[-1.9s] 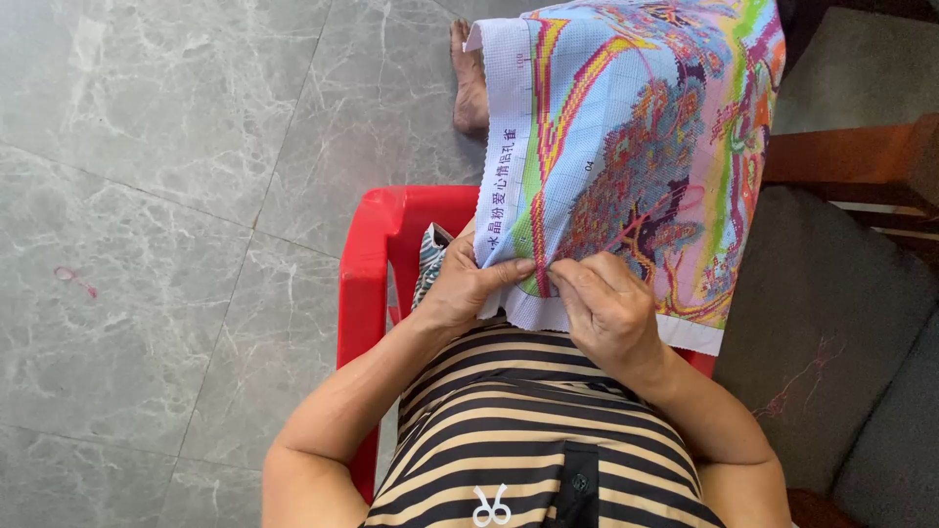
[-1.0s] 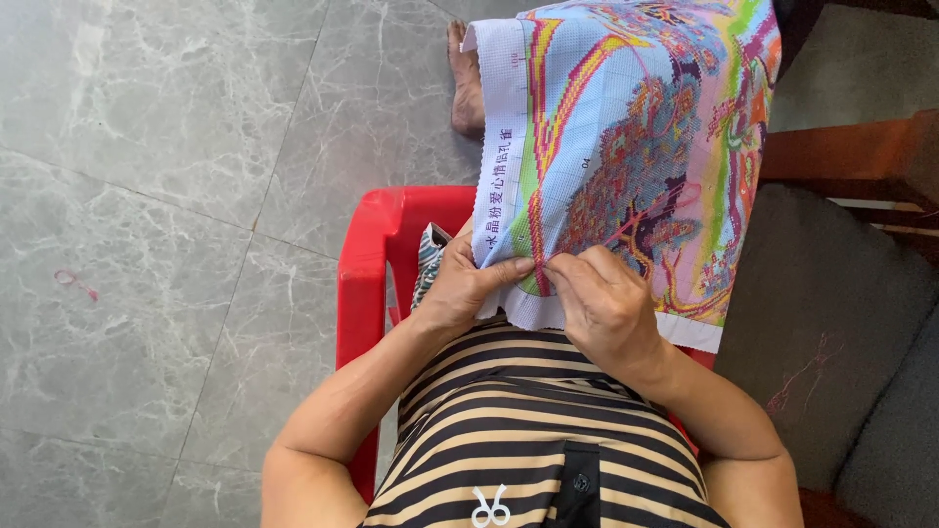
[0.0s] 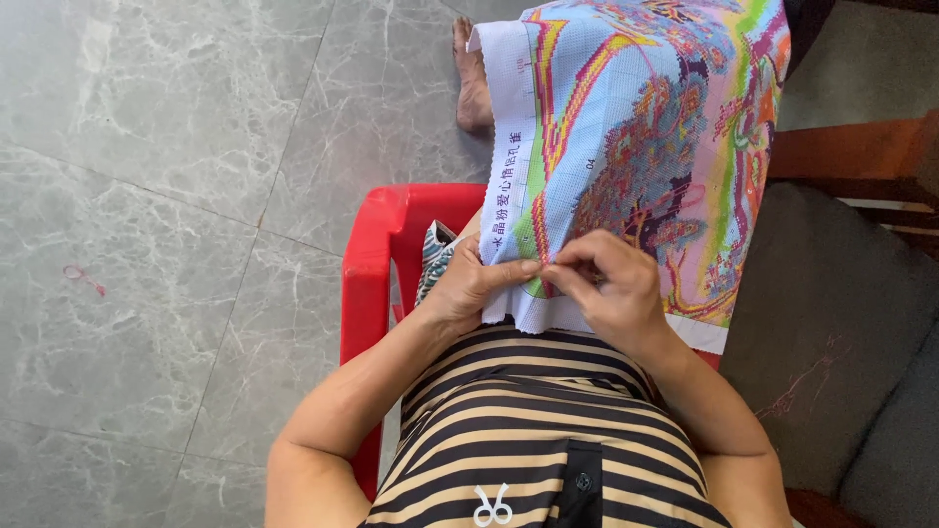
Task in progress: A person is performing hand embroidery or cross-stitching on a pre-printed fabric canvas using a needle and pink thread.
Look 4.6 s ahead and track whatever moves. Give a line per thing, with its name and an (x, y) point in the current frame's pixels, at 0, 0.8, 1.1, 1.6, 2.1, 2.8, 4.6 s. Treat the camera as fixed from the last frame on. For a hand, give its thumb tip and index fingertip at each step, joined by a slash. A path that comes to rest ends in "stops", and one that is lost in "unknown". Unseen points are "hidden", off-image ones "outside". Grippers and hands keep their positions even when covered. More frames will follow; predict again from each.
printed cross-stitch fabric: (634, 161) (635, 170) (633, 171) (635, 168) (629, 174) (635, 183) (652, 177)
needle with pink thread: (543, 265) (550, 277) (549, 270) (741, 302) (890, 327) hidden hidden
left hand: (548, 264)/(541, 236) (554, 278)/(543, 249) (559, 280)/(547, 249) (532, 255)/(531, 215) (519, 254)/(498, 225) (485, 319)/(493, 273) (583, 267)/(578, 247)

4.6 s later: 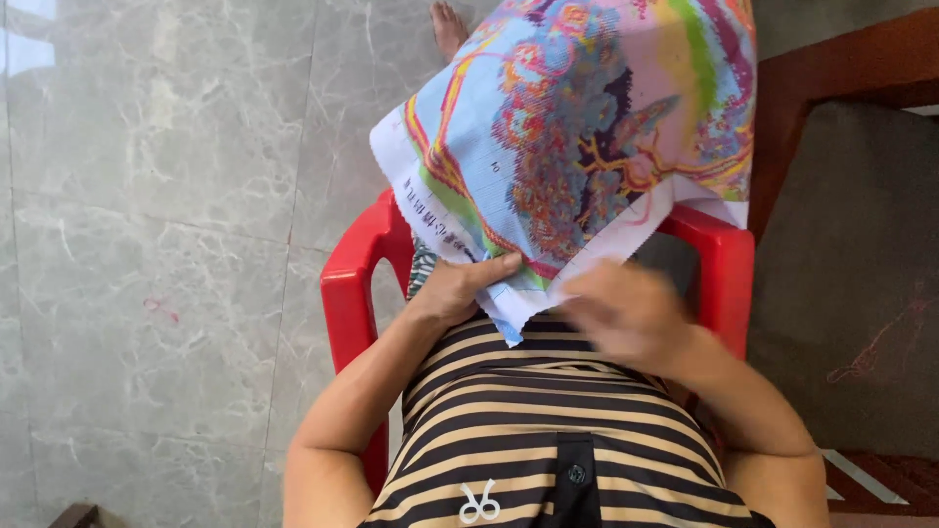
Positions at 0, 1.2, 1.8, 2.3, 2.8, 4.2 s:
printed cross-stitch fabric: (587, 139) (552, 138) (557, 137) (551, 137) (553, 138) (560, 139)
needle with pink thread: hidden (559, 261) (550, 268) (540, 271) (532, 272) (531, 270)
left hand: (524, 247)/(525, 225) (517, 269)/(512, 232) (518, 270)/(517, 235) (516, 267)/(513, 228) stops
right hand: (574, 308)/(564, 291) (576, 275)/(562, 259) (570, 273)/(569, 271) (553, 269)/(545, 266) (552, 275)/(538, 270) (548, 275)/(533, 270)

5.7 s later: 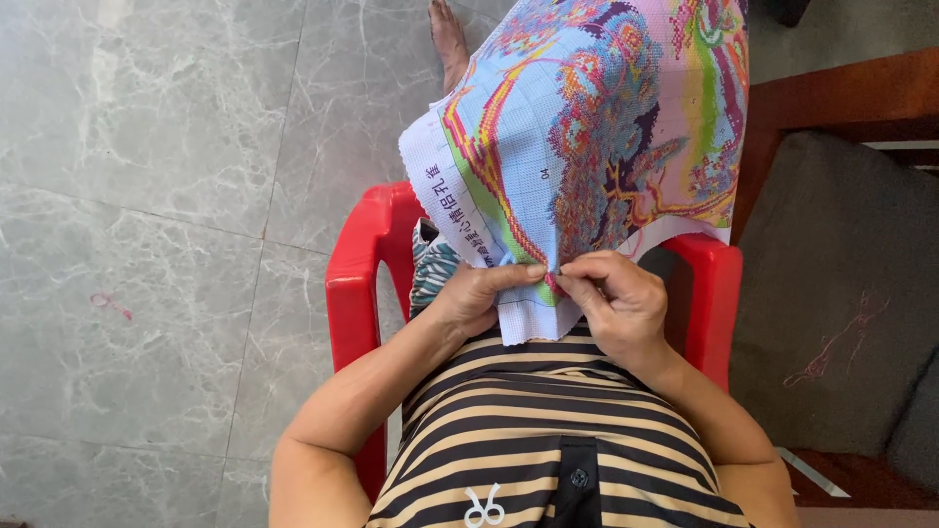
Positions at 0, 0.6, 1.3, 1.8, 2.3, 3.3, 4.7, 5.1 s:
needle with pink thread: (555, 274) (543, 263) (602, 260) (655, 258) (550, 269) stops
left hand: (544, 263)/(546, 236) (554, 278)/(541, 242) (545, 258)/(535, 227) (544, 262)/(532, 224) (541, 257)/(534, 224) (540, 258)/(535, 229) (544, 251)/(538, 218) (544, 252)/(542, 222)

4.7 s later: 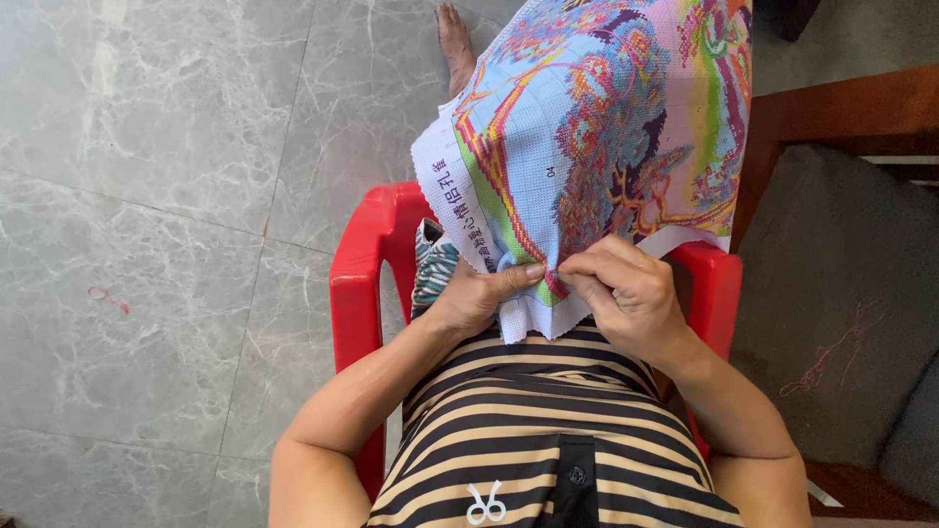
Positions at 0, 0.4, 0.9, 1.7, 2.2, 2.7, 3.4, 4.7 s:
needle with pink thread: (555, 274) (555, 274) (541, 278) (886, 312) (768, 264) (556, 281) (554, 276) (549, 275)
left hand: (553, 256)/(548, 223) (553, 257)/(550, 227) (556, 269)/(547, 231) (536, 265)/(518, 235) (550, 274)/(535, 242) (544, 268)/(536, 238) (550, 269)/(539, 230) (548, 265)/(544, 238)
right hand: (567, 265)/(556, 276) (560, 266)/(555, 273) (546, 278)/(542, 276) outside (893, 312)/(853, 239) (580, 285)/(563, 280) (570, 275)/(559, 276) (557, 270)/(557, 275)

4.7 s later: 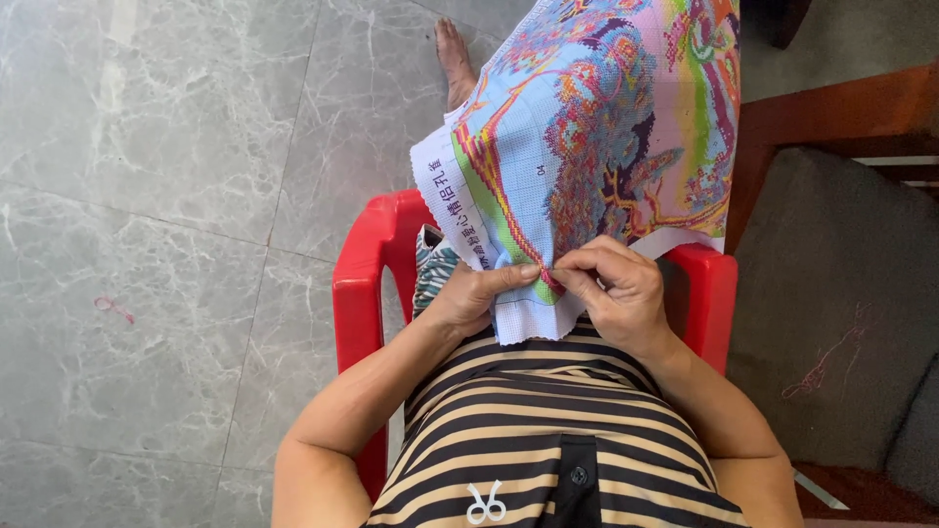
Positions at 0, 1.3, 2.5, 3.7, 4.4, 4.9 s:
needle with pink thread: (547, 270) (554, 269) (862, 148) (540, 263) stops
left hand: (546, 260)/(541, 235) (554, 278)/(545, 240) (536, 249)/(520, 224) (539, 266)/(528, 229) (545, 262)/(534, 222) (537, 264)/(537, 231)
right hand: (555, 264)/(554, 269) (557, 263)/(553, 257) (867, 128)/(810, 137) (560, 262)/(549, 266) (578, 262)/(545, 267) (544, 255)/(528, 261)

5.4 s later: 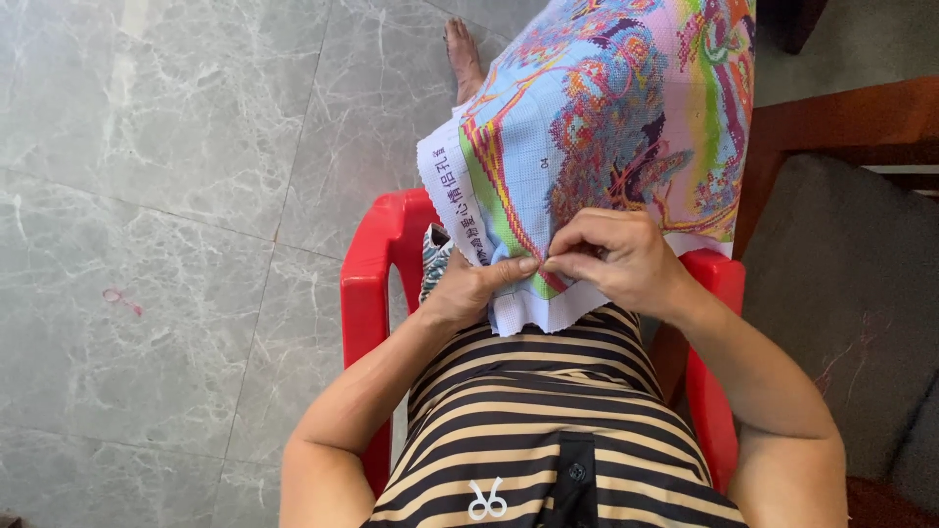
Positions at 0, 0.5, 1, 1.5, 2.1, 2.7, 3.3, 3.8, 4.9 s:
needle with pink thread: (541, 264) (546, 266) hidden hidden (552, 267) (552, 268) (553, 271) (551, 271) (585, 255)
left hand: (549, 259)/(544, 225) (549, 267)/(536, 231) (535, 238)/(520, 221) (557, 258)/(538, 224) (552, 266)/(539, 229) (551, 266)/(538, 230) (551, 255)/(545, 235) (550, 266)/(551, 242) (549, 264)/(537, 234)
right hand: (549, 256)/(543, 255) (553, 278)/(537, 271) unknown

